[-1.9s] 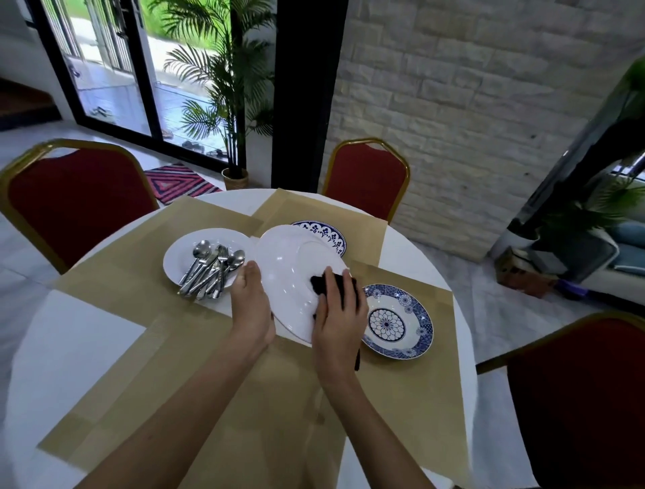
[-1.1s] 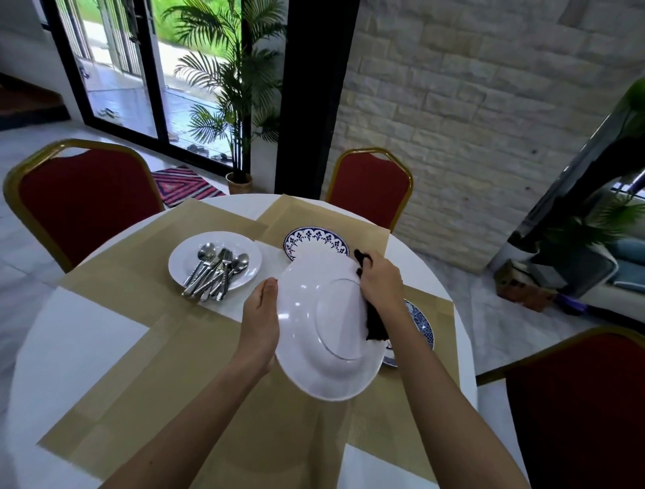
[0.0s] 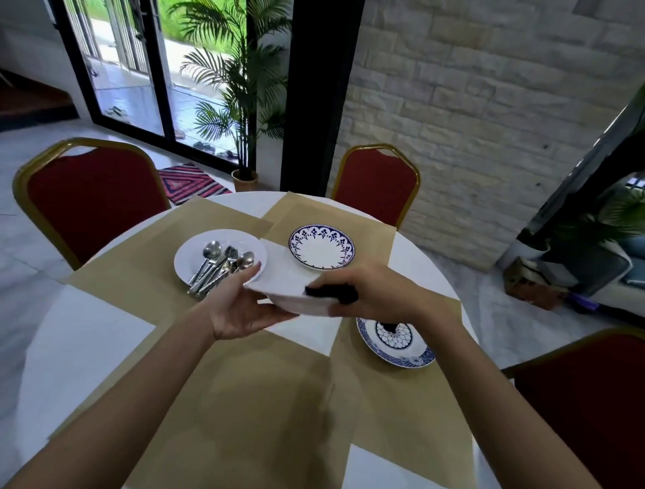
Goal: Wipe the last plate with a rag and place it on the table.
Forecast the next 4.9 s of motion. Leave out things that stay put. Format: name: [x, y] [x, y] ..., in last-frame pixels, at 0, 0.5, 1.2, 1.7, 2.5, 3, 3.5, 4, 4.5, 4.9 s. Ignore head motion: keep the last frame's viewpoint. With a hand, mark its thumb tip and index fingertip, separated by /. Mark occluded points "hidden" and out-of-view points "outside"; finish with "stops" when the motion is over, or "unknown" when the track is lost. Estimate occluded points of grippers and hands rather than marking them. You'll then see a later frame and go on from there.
large white plate: [297, 298] [312, 307] [340, 315] [352, 323] [314, 285] [315, 288] [326, 300] [313, 313] [297, 317] [298, 302]
black rag: [338, 293] [356, 313] [346, 282] [337, 269] [381, 345] [372, 277] [320, 299] [326, 370] [383, 441] [409, 446]
left hand: [262, 260]/[287, 289] [250, 272]/[279, 274] [270, 279]/[303, 282] [278, 279]/[308, 280] [265, 272]/[273, 261] [259, 264]/[276, 258] [268, 275]/[288, 268] [262, 292]/[275, 288] [255, 311]/[264, 313] [270, 312]/[265, 309]
right hand: [327, 311]/[304, 284] [354, 325]/[342, 318] [299, 297]/[315, 248] [307, 262]/[305, 238] [365, 303]/[373, 315] [368, 244]/[368, 246] [313, 291]/[301, 278] [319, 348]/[320, 361] [386, 399]/[374, 394] [395, 420]/[404, 403]

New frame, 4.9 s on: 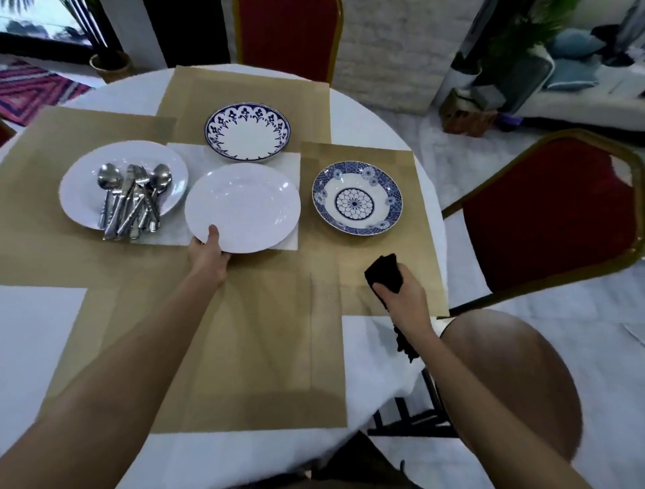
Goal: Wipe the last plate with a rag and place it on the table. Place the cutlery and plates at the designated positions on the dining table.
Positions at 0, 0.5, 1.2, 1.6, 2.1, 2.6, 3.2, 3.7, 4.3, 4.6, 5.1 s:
large white plate: [243, 207] [239, 210] [236, 212] [236, 212] [235, 209] [237, 210] [220, 308] [224, 324] [217, 324] stops
black rag: [391, 297] [366, 339] [364, 329] stops
blue-rimmed deep plate with center medallion: [357, 199] [357, 199] [357, 199] [357, 199] [357, 199] [357, 199] [357, 199] [357, 199] [357, 199] [353, 201] [357, 218]
left hand: [217, 228]/[209, 226] [225, 245]/[211, 238] [194, 327]/[172, 301] [198, 331]/[174, 302] [215, 216]/[204, 191] [210, 221]/[196, 190] [183, 332]/[164, 292] [184, 340]/[163, 302] [292, 223]/[287, 195] [330, 198]/[315, 178] [331, 213]/[329, 187]
right hand: [377, 284]/[381, 267] [339, 334]/[337, 308] [310, 314]/[320, 299] [282, 245]/[302, 217] [268, 224]/[284, 197] [271, 223]/[286, 196] [253, 338]/[271, 303] [255, 330]/[273, 292] [363, 203]/[375, 184] [374, 179]/[382, 162] [391, 199]/[391, 175]

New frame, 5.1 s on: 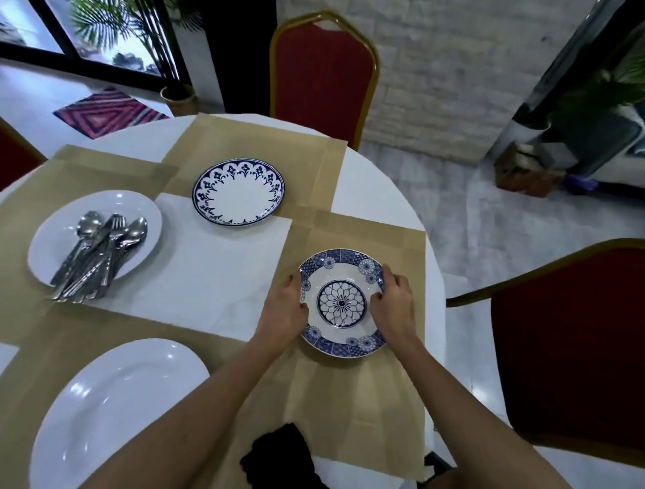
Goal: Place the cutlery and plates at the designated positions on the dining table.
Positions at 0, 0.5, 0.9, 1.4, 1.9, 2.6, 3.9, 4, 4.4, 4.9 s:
white dish with navy patterned border: [239, 192] [239, 192] [238, 190] [243, 198] [252, 158] stops
metal fork: hidden hidden hidden hidden hidden hidden [101, 254] [96, 253] [112, 250] [126, 256]
metal fork: hidden hidden hidden hidden hidden hidden hidden hidden [97, 257] [78, 243]
left hand: [299, 304]/[304, 271] [303, 297]/[293, 266] [219, 204]/[206, 178] [218, 209]/[209, 181] [227, 171]/[219, 142] [139, 166]/[128, 142] [88, 265]/[88, 269] [82, 265]/[87, 269] [77, 269]/[80, 271] [107, 267]/[102, 262]
right hand: [379, 295]/[386, 264] [369, 283]/[381, 255] [272, 202]/[281, 174] [261, 200]/[274, 173] [265, 163]/[282, 138] [207, 170]/[217, 143] [97, 267]/[104, 272] [94, 264]/[98, 270] [102, 266]/[112, 268] [116, 273]/[129, 275]

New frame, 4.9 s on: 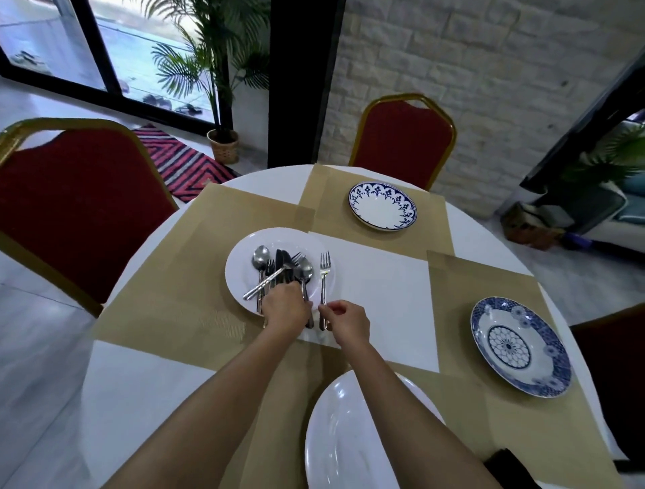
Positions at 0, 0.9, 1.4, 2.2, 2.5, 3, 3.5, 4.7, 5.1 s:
metal spoon: [304, 285] [304, 285] [236, 392] [240, 420] [240, 416] [233, 424] stops
metal fork: [324, 288] [329, 302] [293, 347] [281, 394] [274, 414] [269, 419] [266, 427] [259, 438] [259, 438]
left hand: [307, 298]/[295, 293] [286, 299]/[277, 306] [233, 415]/[228, 432] [228, 452]/[209, 465] [226, 450]/[211, 456] [211, 432]/[203, 432] [199, 440]/[197, 389] [197, 404]/[193, 388] [202, 390]/[201, 351]
right hand: [319, 304]/[323, 306] [321, 325]/[326, 327] [281, 386]/[289, 388] [269, 433]/[276, 437] [265, 451]/[269, 461] [261, 460]/[263, 471] [263, 462]/[258, 481] [286, 324]/[279, 326] [294, 306]/[296, 311]

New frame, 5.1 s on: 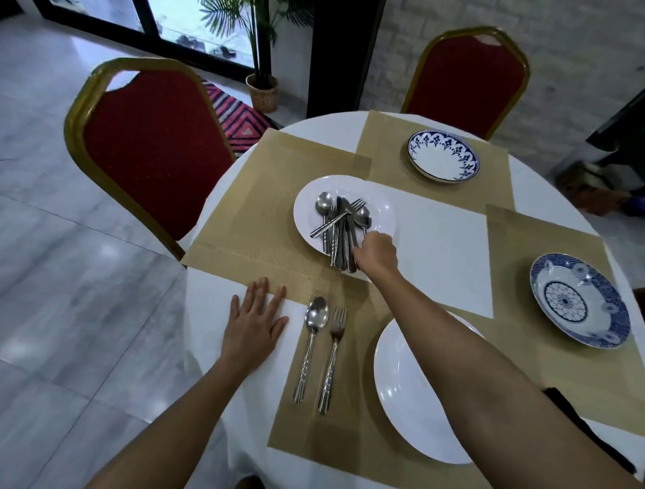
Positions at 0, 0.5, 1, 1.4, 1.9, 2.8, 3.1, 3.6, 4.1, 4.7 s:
metal table knife: [352, 235] [355, 237] [370, 254] [368, 316] [352, 353] [351, 370] stops
metal fork: [338, 218] [338, 218] [338, 218] [338, 218] [338, 218] [338, 218] [338, 218] [339, 209] [348, 209] [345, 208]
metal spoon: [364, 226] [364, 226] [364, 226] [364, 226] [364, 226] [364, 226] [364, 226] [365, 228] [370, 236] [373, 236]
left hand: [287, 314]/[279, 284] [286, 314]/[278, 285] [283, 321]/[276, 292] [285, 362]/[286, 324] [284, 367]/[285, 327] [284, 353]/[286, 322] [283, 282]/[288, 263] [304, 212]/[317, 209] [320, 212]/[329, 215] [327, 217]/[324, 215]
right hand: [360, 249]/[363, 254] [360, 252]/[365, 251] [376, 271]/[380, 276] [366, 340]/[369, 354] [351, 392]/[351, 394] [361, 359]/[358, 346] [363, 294]/[363, 285] [368, 242]/[367, 237] [373, 246]/[373, 245] [358, 244]/[369, 246]

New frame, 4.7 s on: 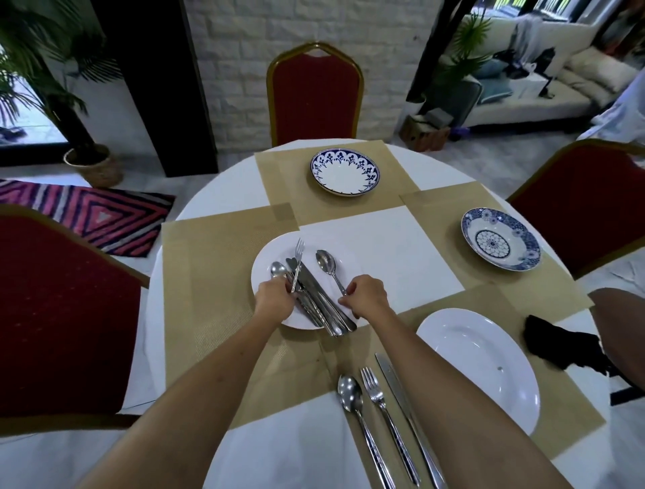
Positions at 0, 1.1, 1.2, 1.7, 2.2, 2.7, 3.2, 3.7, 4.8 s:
metal fork: [296, 266] [380, 264] [398, 266] [422, 289] [567, 346] outside outside outside [487, 200]
metal spoon: [335, 276] [425, 236] [438, 237] [437, 241] [507, 278] [643, 310] outside outside [468, 167]
left hand: [293, 290]/[287, 289] [412, 283]/[406, 283] [429, 285]/[424, 285] [464, 305]/[462, 310] [606, 358]/[613, 365] outside outside outside [498, 204]/[493, 197]
right hand: [339, 299]/[347, 294] [459, 272]/[465, 269] [474, 271]/[480, 268] [484, 268]/[492, 271] [575, 298]/[584, 301] outside outside outside [498, 158]/[497, 157]

